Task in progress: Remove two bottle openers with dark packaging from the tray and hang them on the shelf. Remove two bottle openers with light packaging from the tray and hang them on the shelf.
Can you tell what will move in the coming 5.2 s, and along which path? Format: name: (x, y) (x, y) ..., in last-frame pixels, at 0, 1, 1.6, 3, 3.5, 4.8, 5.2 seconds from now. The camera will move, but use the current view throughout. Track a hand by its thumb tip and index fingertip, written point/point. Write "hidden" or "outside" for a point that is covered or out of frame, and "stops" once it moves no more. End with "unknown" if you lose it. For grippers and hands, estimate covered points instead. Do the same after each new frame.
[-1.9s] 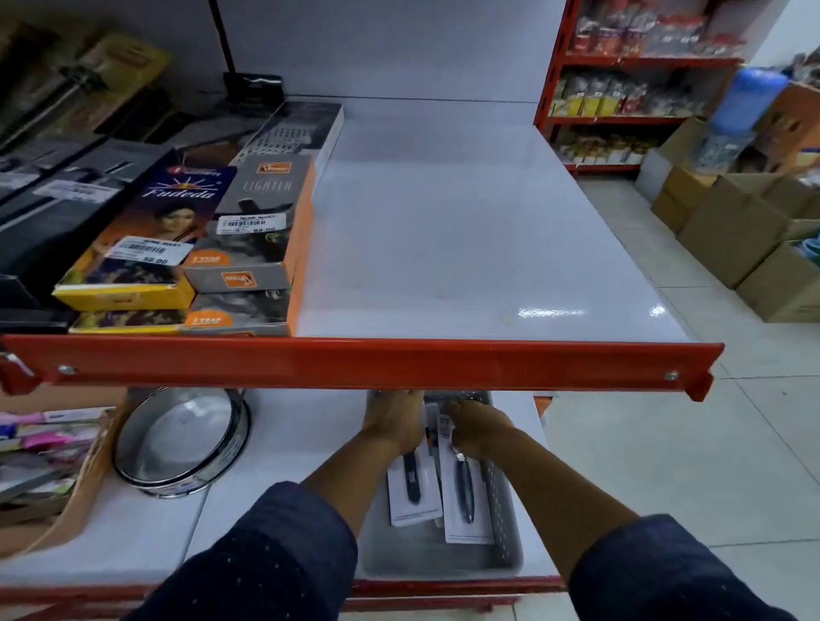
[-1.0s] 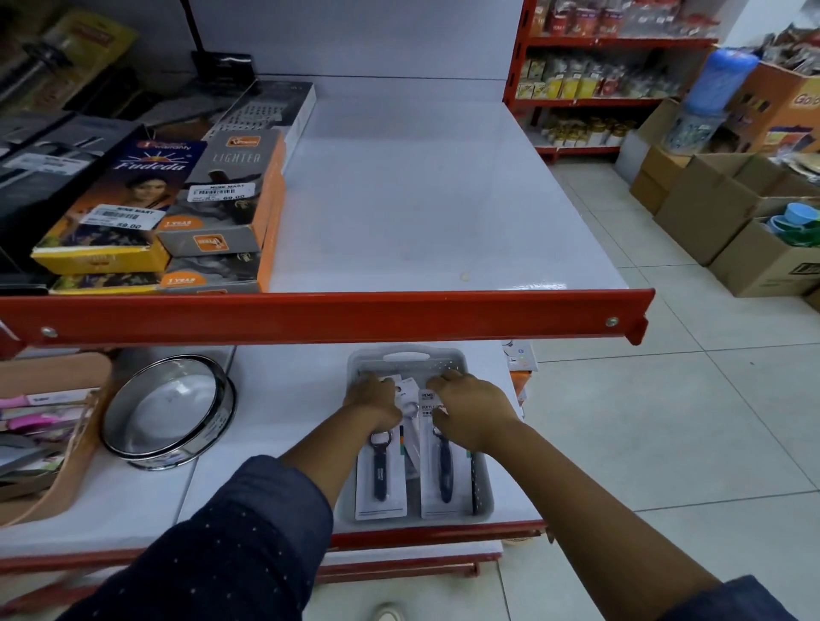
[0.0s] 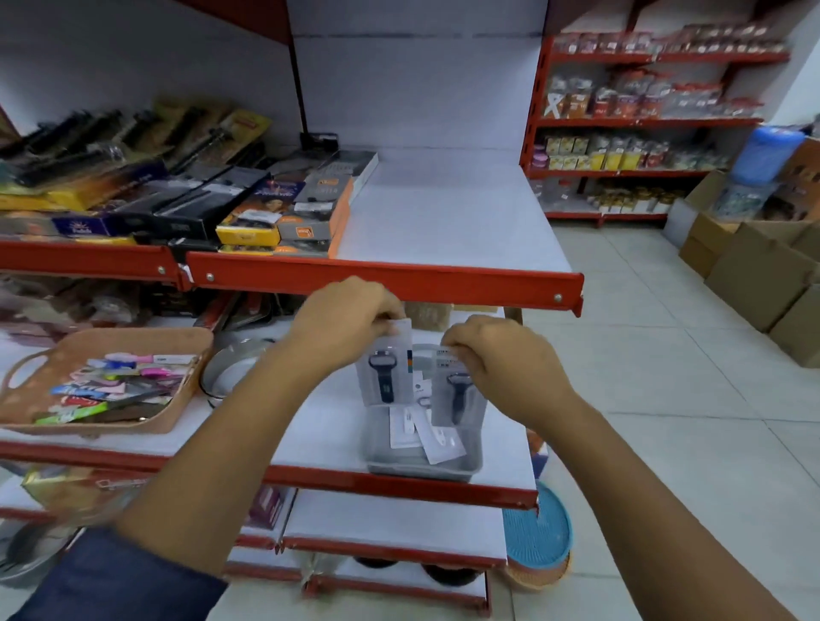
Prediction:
packaged dark bottle opener with flat handle: (384, 371) (389, 236) (398, 258) (382, 236) stops
packaged dark bottle opener with rounded handle: (457, 389) (454, 240) (433, 250) (442, 243) stops
packaged white bottle opener with flat handle: (405, 424) (405, 424) (405, 424) (409, 433) (404, 444) (399, 381) (430, 266)
packaged white bottle opener with rounded handle: (438, 434) (438, 434) (438, 434) (443, 452) (448, 439) (463, 392) (525, 274)
left hand: (399, 316)/(405, 311) (406, 160)/(401, 177) (427, 207)/(418, 189) (407, 385)/(414, 364) (427, 395)/(432, 370) (416, 322)/(418, 323) (471, 148)/(467, 159)
right hand: (466, 331)/(444, 330) (449, 173)/(444, 184) (438, 209)/(438, 194) (431, 398)/(427, 378) (434, 376)/(446, 368) (481, 345)/(461, 337) (535, 162)/(497, 163)

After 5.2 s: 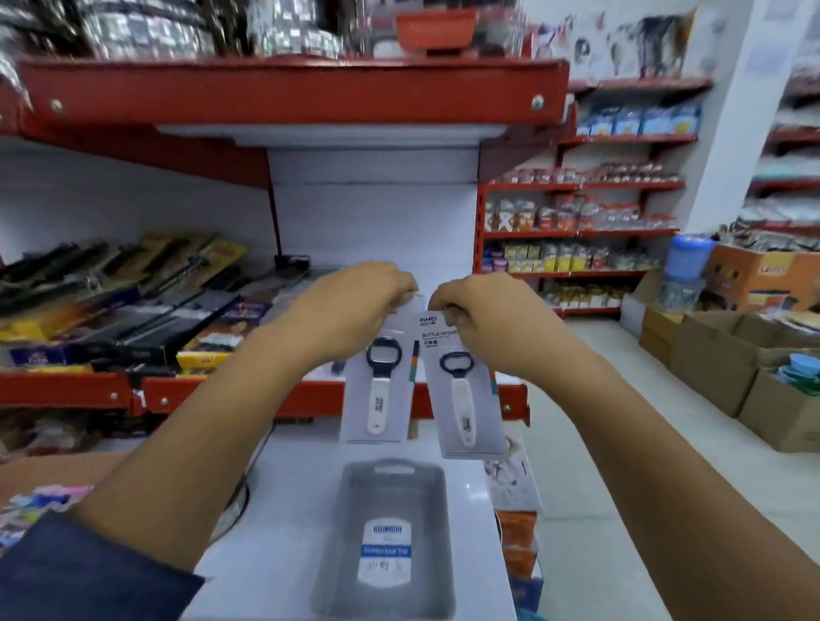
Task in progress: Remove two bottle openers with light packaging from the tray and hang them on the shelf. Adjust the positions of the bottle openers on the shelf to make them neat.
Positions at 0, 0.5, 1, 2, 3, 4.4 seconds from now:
packaged dark bottle opener with rounded handle: (398, 357) (398, 357) (398, 357) (398, 357) (389, 354) (371, 344)
packaged white bottle opener with flat handle: (379, 384) (417, 318) (441, 349) (440, 356) hidden (429, 354)
packaged white bottle opener with rounded handle: (461, 393) (484, 316) (488, 349) (488, 364) (488, 364) (475, 353)
left hand: (406, 286)/(405, 292) (425, 247)/(425, 260) (446, 305)/(448, 318) (425, 331)/(427, 324) (347, 351)/(346, 357) (446, 370)/(439, 359)
right hand: (459, 297)/(430, 297) (480, 253)/(472, 251) (480, 305)/(474, 309) (445, 331)/(440, 318) (375, 357)/(387, 359) (467, 362)/(474, 383)

